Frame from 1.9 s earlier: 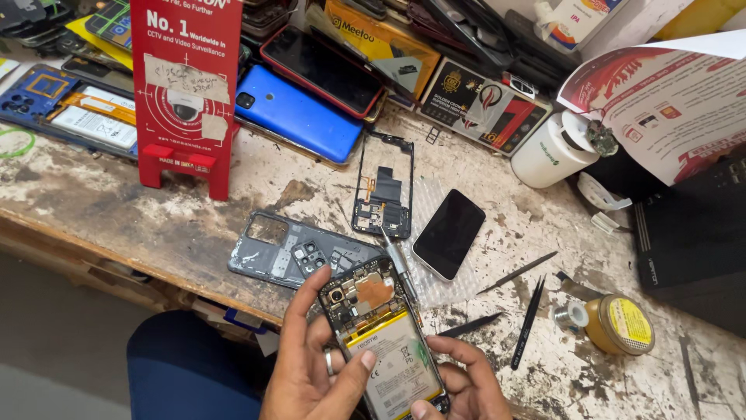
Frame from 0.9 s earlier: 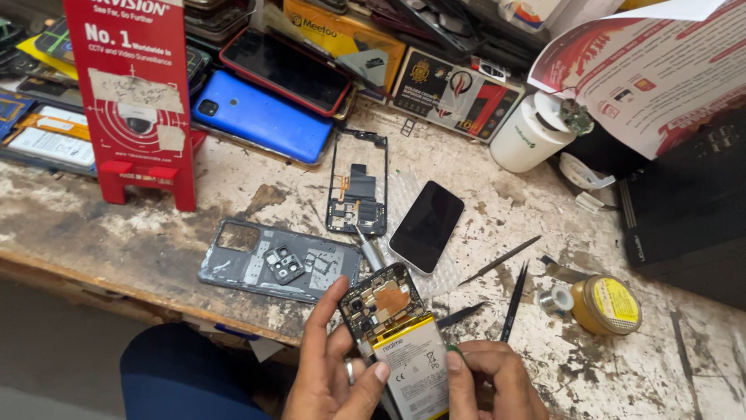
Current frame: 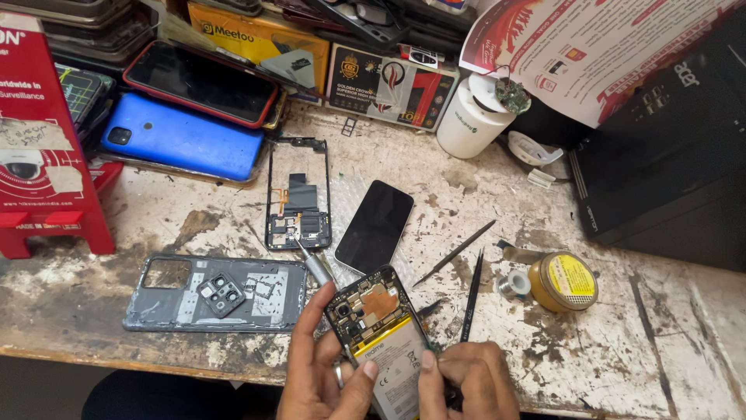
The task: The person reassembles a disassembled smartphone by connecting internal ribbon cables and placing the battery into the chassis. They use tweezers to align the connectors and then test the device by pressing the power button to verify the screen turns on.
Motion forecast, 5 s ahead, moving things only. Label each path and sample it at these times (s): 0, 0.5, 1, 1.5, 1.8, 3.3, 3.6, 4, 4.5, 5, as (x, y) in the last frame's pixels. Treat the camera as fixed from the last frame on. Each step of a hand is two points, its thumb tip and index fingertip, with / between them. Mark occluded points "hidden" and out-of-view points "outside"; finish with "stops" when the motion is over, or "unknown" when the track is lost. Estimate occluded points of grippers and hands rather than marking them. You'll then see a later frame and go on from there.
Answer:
opened Realme smartphone with exposed battery: (387, 350) (383, 356) (381, 357) (393, 371) (389, 373) (351, 352) (308, 330) (311, 351) (188, 349) (58, 348)
left hand: (368, 361)/(325, 284) (365, 364)/(323, 287) (360, 370)/(320, 297) (374, 380)/(337, 302) (368, 384)/(341, 300) (351, 381)/(332, 275) (317, 359)/(287, 262) (309, 370)/(283, 295) unknown
right hand: (427, 353)/(444, 371) (428, 365)/(440, 379) (420, 367)/(437, 372) (414, 348)/(414, 311) (410, 346)/(412, 311) unknown

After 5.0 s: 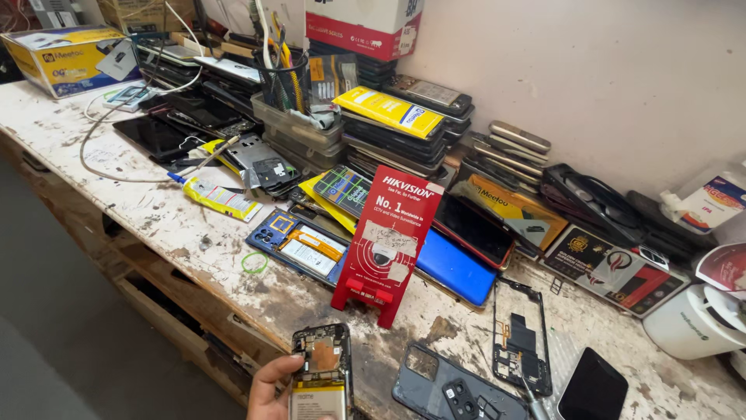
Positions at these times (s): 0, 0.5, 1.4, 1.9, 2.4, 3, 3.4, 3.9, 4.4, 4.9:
opened Realme smartphone with exposed battery: (321, 387) (332, 374) (227, 414) outside outside outside outside outside outside outside
left hand: (328, 402)/(299, 359) (344, 393)/(304, 340) outside/(262, 400) outside/(470, 357) outside/(534, 385) outside outside outside outside outside
right hand: (369, 371)/(362, 364) (340, 348)/(340, 336) outside unknown

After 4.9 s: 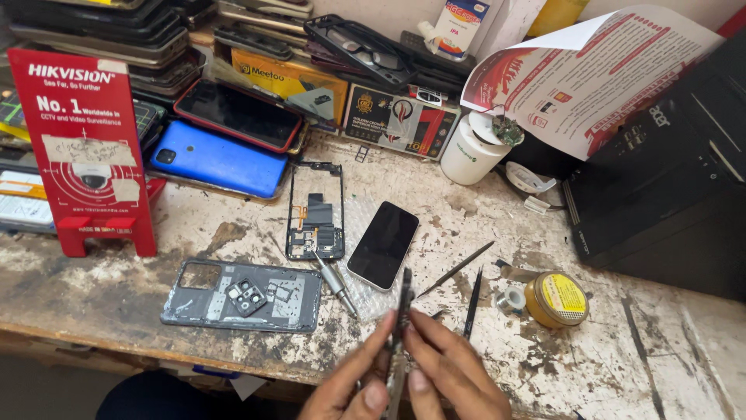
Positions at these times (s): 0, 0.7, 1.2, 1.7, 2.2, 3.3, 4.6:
opened Realme smartphone with exposed battery: (400, 344) (420, 327) (422, 327) (427, 326) (452, 340) (463, 340) (457, 336)
left hand: (374, 380)/(386, 324) (422, 381)/(392, 290) (427, 384)/(394, 289) (434, 386)/(394, 284) (458, 391)/(412, 295) (466, 382)/(420, 298) (472, 385)/(420, 292)
right hand: (419, 363)/(412, 335) (445, 366)/(441, 328) (448, 365)/(442, 331) (455, 362)/(456, 333) (476, 374)/(467, 341) (480, 374)/(473, 342) (480, 365)/(467, 332)

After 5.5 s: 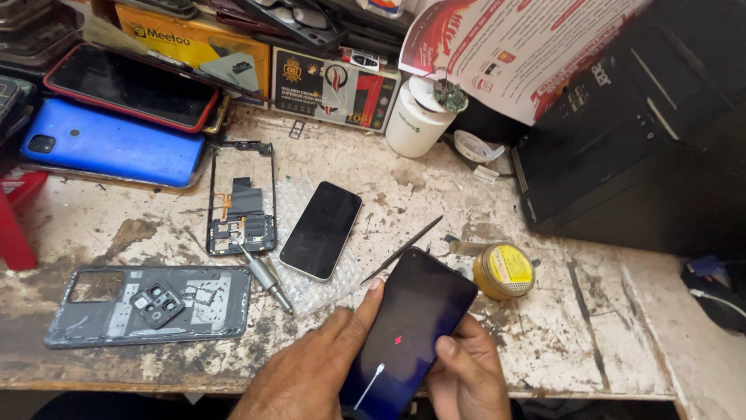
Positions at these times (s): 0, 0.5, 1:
opened Realme smartphone with exposed battery: (406, 334) (404, 343) (395, 356)
left hand: (355, 396)/(372, 280) (337, 400)/(363, 288) (371, 352)/(366, 304)
right hand: (443, 342)/(430, 306) (446, 344)/(429, 308) (433, 357)/(418, 330)

